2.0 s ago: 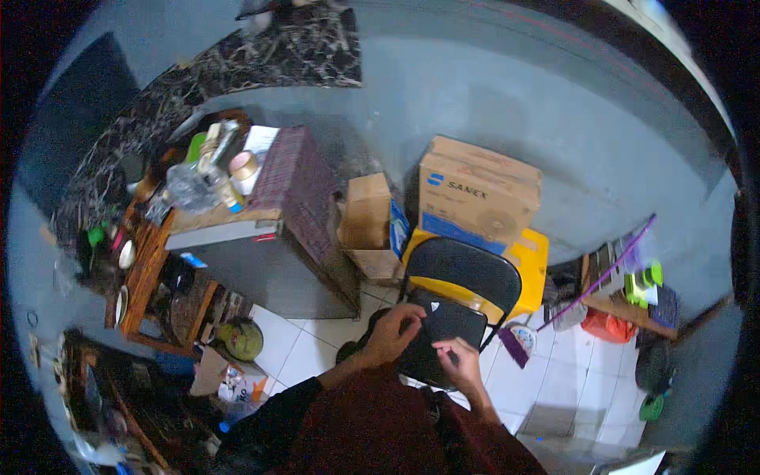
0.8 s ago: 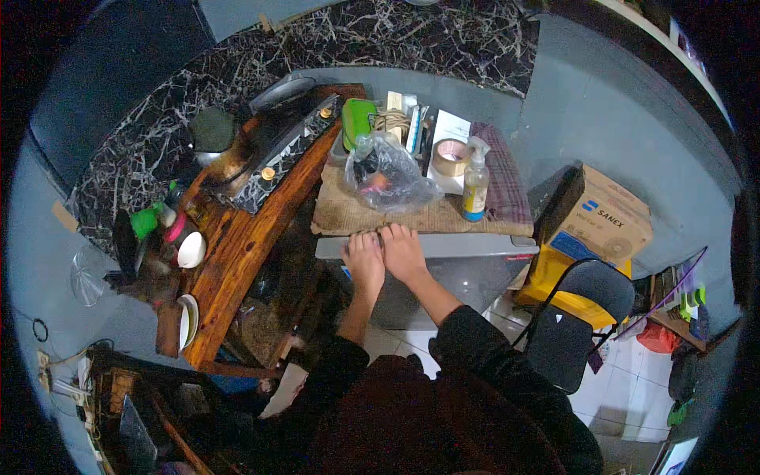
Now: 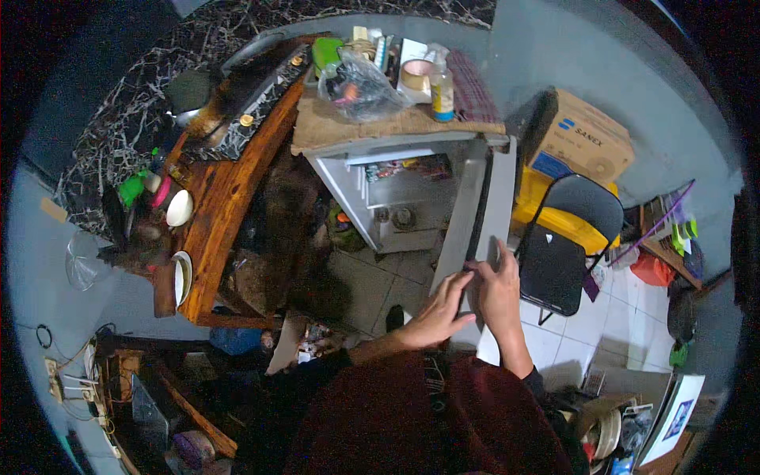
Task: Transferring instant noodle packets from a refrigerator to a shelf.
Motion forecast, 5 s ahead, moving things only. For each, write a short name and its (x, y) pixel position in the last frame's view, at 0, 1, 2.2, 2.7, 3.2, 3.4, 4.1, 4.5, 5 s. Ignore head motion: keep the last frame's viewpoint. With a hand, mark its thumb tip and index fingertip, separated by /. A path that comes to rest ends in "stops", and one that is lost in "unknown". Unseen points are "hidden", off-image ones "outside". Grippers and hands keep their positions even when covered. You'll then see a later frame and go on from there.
gray refrigerator door: (481, 243) (513, 237) (513, 237) (513, 237) (468, 210) (464, 201) (408, 179) stops
green Soto Mie noodle packet: hidden hidden (384, 177) (347, 217) (300, 218) (276, 210) (508, 208) (626, 235) (628, 205)
yellow Kari Ayam noodle packet: hidden hidden hidden (423, 253) (397, 215) (387, 208) (563, 262) (651, 288) (649, 234)
left hand: (467, 316)/(467, 275) (417, 203)/(413, 194) (405, 179)/(404, 172) (332, 222)/(332, 212) (294, 217)/(322, 205) (276, 208)/(305, 194) (475, 175)/(519, 202) (588, 207)/(622, 226) (606, 187)/(614, 194)
right hand: (483, 278)/(477, 260) (428, 238)/(431, 228) (422, 165)/(424, 167) (433, 251)/(439, 244) (420, 235)/(441, 230) (409, 222)/(418, 201) (571, 284)/(571, 271) (656, 303)/(652, 293) (658, 248)/(651, 238)

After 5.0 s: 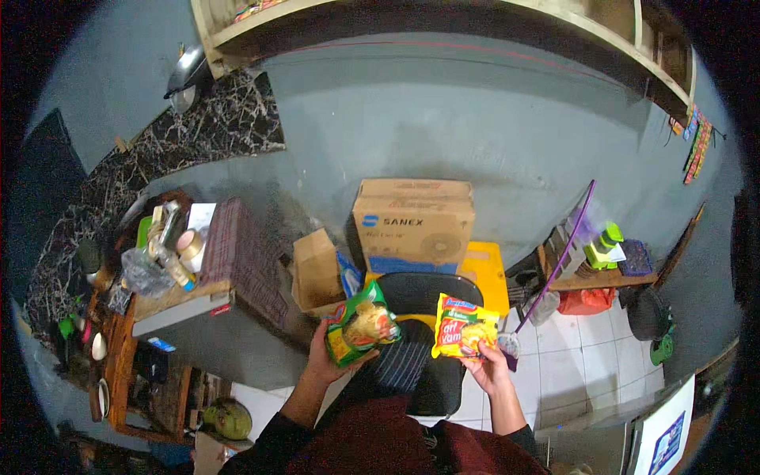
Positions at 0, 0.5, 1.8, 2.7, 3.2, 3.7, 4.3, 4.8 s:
green Soto Mie noodle packet: (362, 324) (384, 28) (300, 30) outside outside stops
yellow Kari Ayam noodle packet: (464, 328) (473, 35) outside outside outside outside outside outside
left hand: (322, 314)/(359, 311) (362, 37)/(374, 36) (273, 43)/(276, 52) (277, 1)/(291, 4) outside outside outside (544, 1)/outside
right hand: (482, 341)/(476, 328) (500, 54)/(495, 49) (427, 5)/(424, 14) outside outside outside outside outside

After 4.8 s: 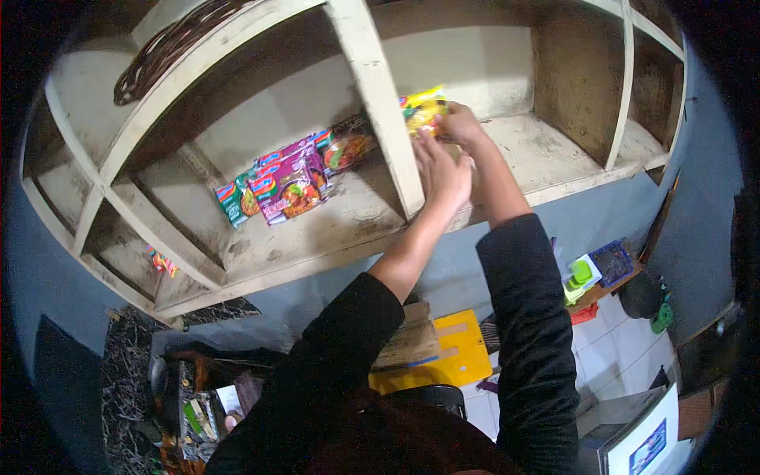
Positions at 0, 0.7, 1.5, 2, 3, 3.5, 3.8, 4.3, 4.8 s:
gray refrigerator door: (223, 465) (223, 465) (223, 465) (223, 465) (223, 465) outside outside outside outside
left hand: (467, 154)/(417, 131) (489, 245)/(468, 187) (301, 327)/(285, 300) (397, 426)/(395, 413) outside (237, 474)/(233, 470) (237, 474)/(233, 472) outside outside
right hand: (432, 118)/(434, 110) (448, 132)/(477, 99) (310, 322)/(305, 303) (398, 425)/(391, 420) outside (243, 474)/(240, 468) (241, 474)/(239, 470) outside outside

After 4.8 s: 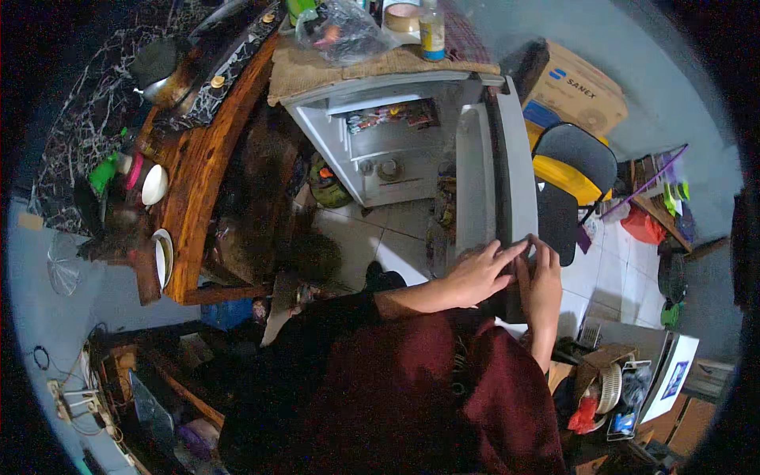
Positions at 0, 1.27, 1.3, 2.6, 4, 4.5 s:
gray refrigerator door: (489, 202) (399, 123) stops
yellow noodle packet: hidden hidden hidden (383, 182) (563, 204) (595, 178)
yellow noodle packet: hidden hidden hidden (556, 233) (604, 267) (640, 215)
left hand: (504, 283)/(522, 242) (378, 110)/(377, 99) (378, 111)/(377, 101) (372, 178)/(403, 176) (537, 180)/(568, 204) (569, 160)/(591, 168)
right hand: (521, 260)/(535, 238) (389, 106)/(388, 103) (391, 107)/(390, 104) (579, 244)/(580, 227) (609, 281)/(605, 266) (653, 226)/(644, 215)

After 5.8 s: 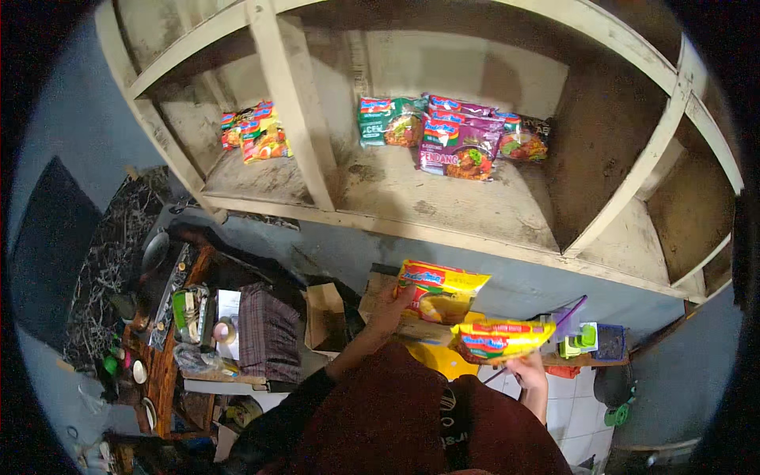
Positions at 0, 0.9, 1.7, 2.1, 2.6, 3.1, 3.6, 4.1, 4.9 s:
gray refrigerator door: (228, 388) (228, 388) (228, 388) (228, 388) (228, 388) (228, 388) (228, 388) (241, 387) (244, 407)
yellow noodle packet: (439, 292) (619, 214) (597, 195) (611, 216) hidden hidden hidden hidden hidden
yellow noodle packet: (502, 338) (626, 180) (599, 166) hidden hidden hidden hidden hidden hidden
left hand: (412, 286)/(417, 279) (616, 197)/(608, 182) (611, 239)/(592, 190) (490, 323)/(493, 280) (366, 345)/(370, 337) (385, 399)/(387, 395) (313, 428)/(312, 424) (206, 383)/(206, 380) (217, 420)/(211, 414)
right hand: (502, 363)/(509, 330) (628, 228)/(632, 210) (597, 202)/(608, 184) (556, 285)/(575, 269) (386, 364)/(385, 347) (400, 417)/(396, 411) (355, 453)/(350, 449) (222, 404)/(217, 401) (219, 419)/(216, 414)

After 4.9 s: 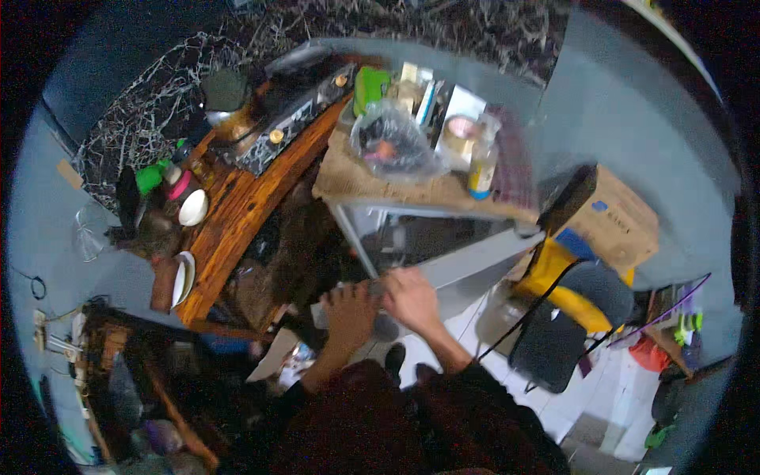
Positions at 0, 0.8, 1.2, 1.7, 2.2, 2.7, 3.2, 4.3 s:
gray refrigerator door: (437, 279) (510, 345) (536, 335) (531, 330) stops
teal green noodle packet: hidden hidden hidden hidden hidden (408, 267) (367, 318) (421, 317)
white and red noodle packet: hidden hidden hidden hidden hidden (437, 307) (493, 389) (514, 382)
left hand: (373, 296)/(359, 283) (490, 419)/(504, 393) (442, 340)/(446, 319) (445, 236)/(444, 234) (449, 214)/(449, 212) (396, 271)/(396, 275) (335, 301)/(337, 304) (413, 295)/(440, 302)
right hand: (389, 291)/(388, 279) (513, 425)/(541, 405) (521, 384)/(549, 370) (451, 251)/(455, 247) (456, 223)/(459, 223) (444, 310)/(447, 307) (524, 399)/(527, 397) (536, 404)/(534, 392)

